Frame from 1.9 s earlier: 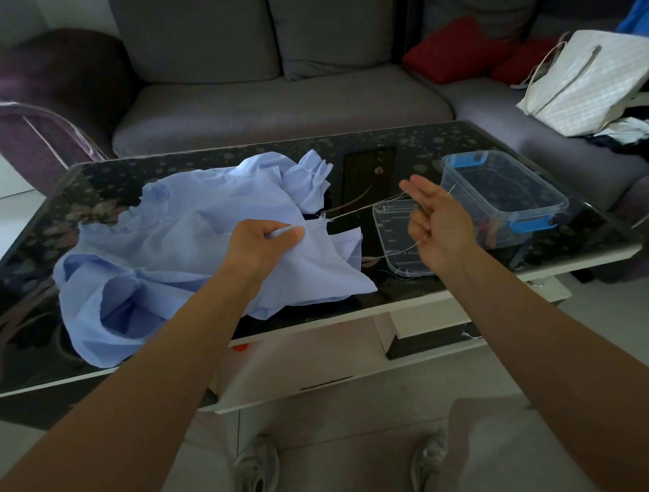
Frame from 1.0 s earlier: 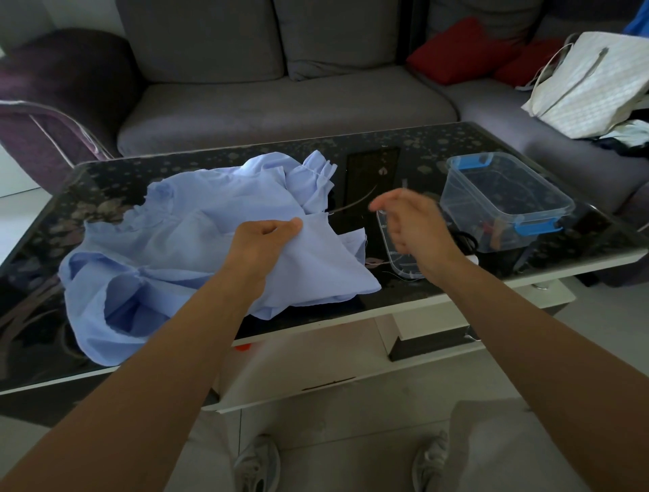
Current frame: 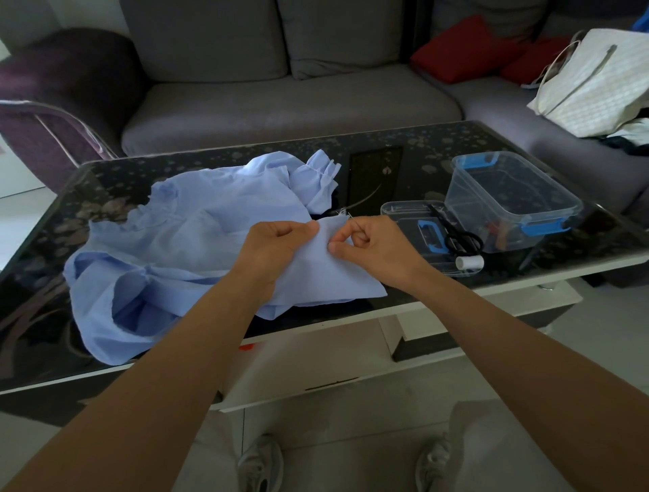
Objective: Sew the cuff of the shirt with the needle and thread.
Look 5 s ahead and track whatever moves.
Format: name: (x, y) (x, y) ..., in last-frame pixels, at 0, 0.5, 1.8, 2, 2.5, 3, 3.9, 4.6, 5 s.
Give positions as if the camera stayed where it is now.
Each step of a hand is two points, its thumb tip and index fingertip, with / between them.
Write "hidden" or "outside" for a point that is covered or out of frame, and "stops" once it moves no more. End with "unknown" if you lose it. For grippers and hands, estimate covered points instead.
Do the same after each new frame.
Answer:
sewing needle with white thread: (355, 222) hidden hidden hidden hidden hidden (333, 228) (342, 208) (349, 201)
left hand: (316, 222)/(317, 239) (306, 210)/(307, 225) (320, 212)/(319, 223) (320, 214)/(317, 221) (316, 210)/(311, 216) (316, 210)/(317, 222) (317, 215)/(315, 223) (327, 229)/(328, 236) (328, 226)/(326, 237)
right hand: (329, 243)/(336, 248) (355, 302)/(347, 299) (315, 233)/(327, 236) (314, 232)/(323, 235) (326, 276)/(332, 276) (351, 230)/(341, 238) (337, 234)/(333, 238) (345, 215)/(339, 223) (356, 211)/(347, 214)

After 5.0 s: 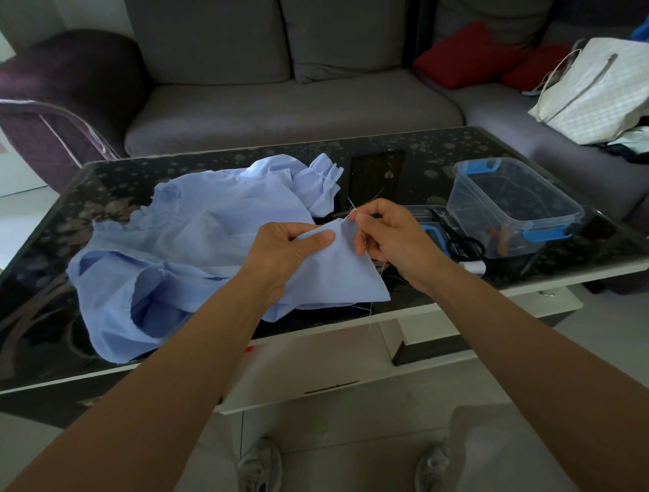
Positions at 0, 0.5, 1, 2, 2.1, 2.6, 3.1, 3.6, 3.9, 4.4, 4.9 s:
sewing needle with white thread: (353, 205) (383, 211) (349, 211) (362, 206) (364, 205) (375, 201) (377, 189) (364, 203) (356, 212) (354, 215) (338, 228)
left hand: (331, 229)/(329, 240) (317, 218)/(314, 225) (328, 217)/(321, 224) (330, 220)/(328, 225) (324, 220)/(326, 230) (323, 222)/(325, 234) (320, 215)/(319, 219) (321, 212)/(317, 221) (331, 216)/(327, 233) (320, 227)/(320, 241) (321, 223)/(325, 229)
right hand: (360, 215)/(351, 218) (382, 217)/(381, 227) (319, 238)/(333, 240) (350, 220)/(348, 214) (348, 217)/(345, 223) (369, 208)/(365, 207) (378, 197)/(363, 205) (329, 229)/(332, 236) (360, 209)/(338, 201) (350, 220)/(342, 210) (349, 223)/(334, 222)

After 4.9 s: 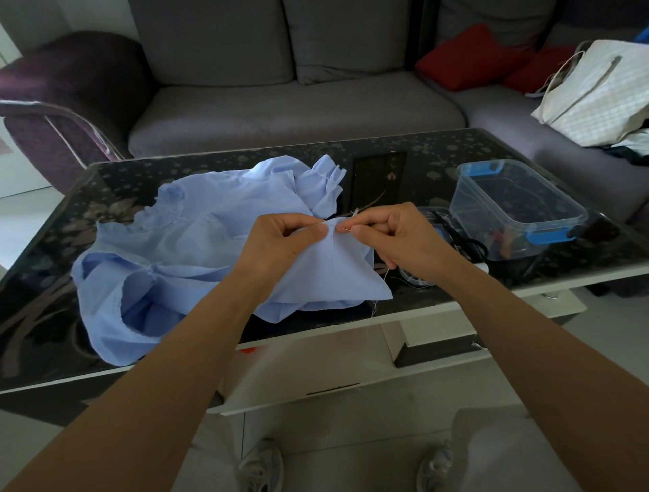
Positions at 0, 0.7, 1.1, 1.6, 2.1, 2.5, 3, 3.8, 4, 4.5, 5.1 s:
sewing needle with white thread: (342, 229) (339, 232) (344, 242) (341, 242) (341, 237) (342, 236) (342, 236) (331, 230) (330, 229) (330, 220) (272, 199)
left hand: (324, 225)/(328, 231) (326, 229)/(332, 231) (327, 236)/(331, 237) (327, 238)/(327, 243) (323, 232)/(330, 242) (327, 234)/(334, 246) (329, 233)/(337, 246) (337, 233)/(345, 240) (340, 231)/(346, 238) (320, 216)/(323, 224) (260, 195)/(266, 211)
right hand: (352, 225)/(338, 224) (353, 229)/(338, 227) (352, 243)/(336, 237) (348, 242)/(343, 246) (354, 236)/(342, 239) (355, 235)/(340, 236) (356, 237)/(339, 237) (345, 228)/(342, 232) (345, 223)/(339, 228) (348, 223)/(348, 203) (390, 318)/(388, 315)

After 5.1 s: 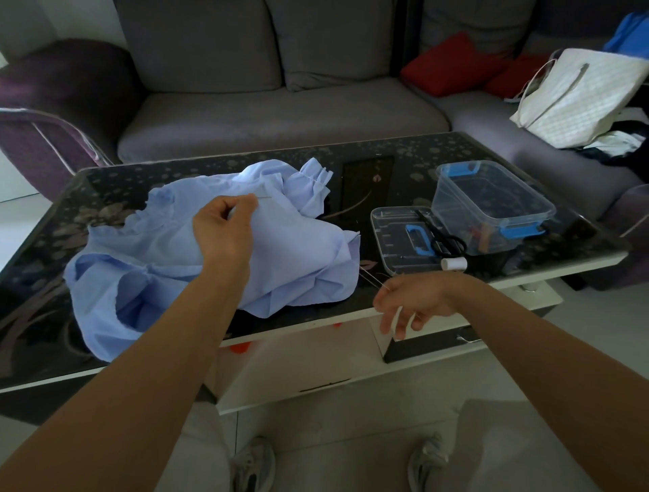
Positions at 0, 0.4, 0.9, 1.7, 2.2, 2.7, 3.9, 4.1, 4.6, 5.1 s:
sewing needle with white thread: (260, 198) (282, 214) (296, 232) (315, 235) (310, 240) (283, 220) (291, 216) (290, 215) (308, 224) (308, 223)
left hand: (248, 195)/(254, 209) (278, 210)/(279, 223) (317, 231)/(317, 240) (321, 237)/(325, 247) (321, 240)/(321, 249) (286, 217)/(287, 227) (299, 210)/(298, 222) (296, 210)/(297, 219) (312, 223)/(315, 229) (318, 218)/(315, 225)
right hand: (375, 310)/(373, 307) (378, 270)/(377, 259) (333, 237)/(333, 235) (329, 238)/(325, 230) (317, 232)/(323, 235) (364, 365)/(366, 377) (324, 348)/(321, 349) (359, 360)/(347, 357) (305, 237)/(314, 239) (307, 238)/(321, 238)

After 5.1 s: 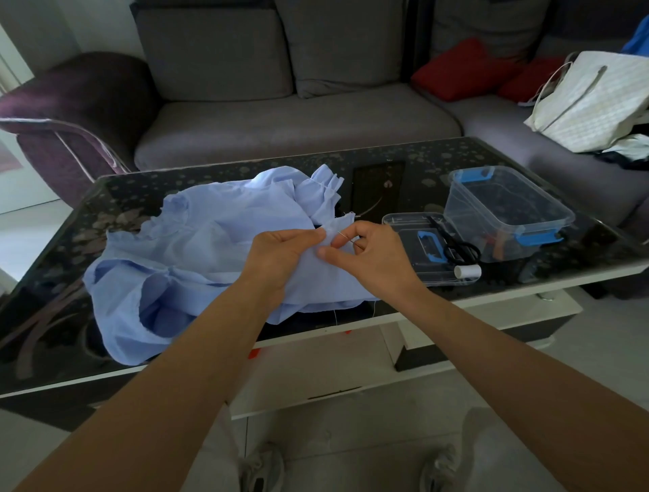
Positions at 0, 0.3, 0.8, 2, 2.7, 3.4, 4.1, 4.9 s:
sewing needle with white thread: (319, 230) (320, 229) hidden hidden hidden hidden (357, 233) (348, 231)
left hand: (329, 225)/(327, 232) (327, 223)/(322, 229) (314, 222)/(314, 228) (322, 225)/(326, 233) (322, 233)/(324, 245) (314, 241)/(314, 243) (301, 232)/(305, 240) (316, 231)/(317, 243)
right hand: (319, 245)/(332, 245) (324, 258)/(327, 262) (341, 283)/(335, 281) (354, 221)/(359, 208) (366, 210)/(363, 201) (342, 233)/(342, 240) (340, 234)/(339, 238) (344, 230)/(341, 219)

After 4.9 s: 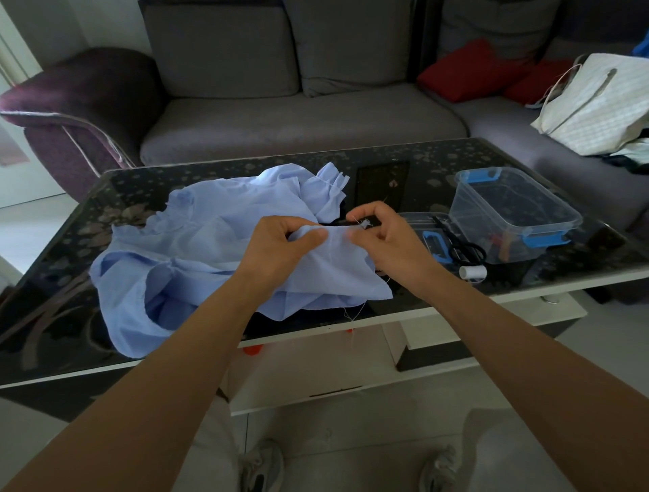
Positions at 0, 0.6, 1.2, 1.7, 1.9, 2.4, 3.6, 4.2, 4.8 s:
sewing needle with white thread: (354, 229) (341, 231) (341, 233) (346, 242) (342, 245) (341, 242) (338, 240) (330, 237) (321, 223)
left hand: (323, 228)/(323, 240) (321, 222)/(323, 230) (323, 222)/(326, 232) (324, 229)/(328, 233) (324, 232)/(328, 236) (323, 234)/(325, 239) (330, 238)/(333, 253) (333, 237)/(338, 252) (319, 225)/(325, 233)
right hand: (351, 227)/(347, 217) (352, 233)/(339, 227) (351, 233)/(337, 226) (353, 237)/(337, 207) (354, 242)/(331, 230) (350, 240)/(345, 245) (346, 242)/(348, 250) (350, 235)/(338, 231) (352, 240)/(345, 221)

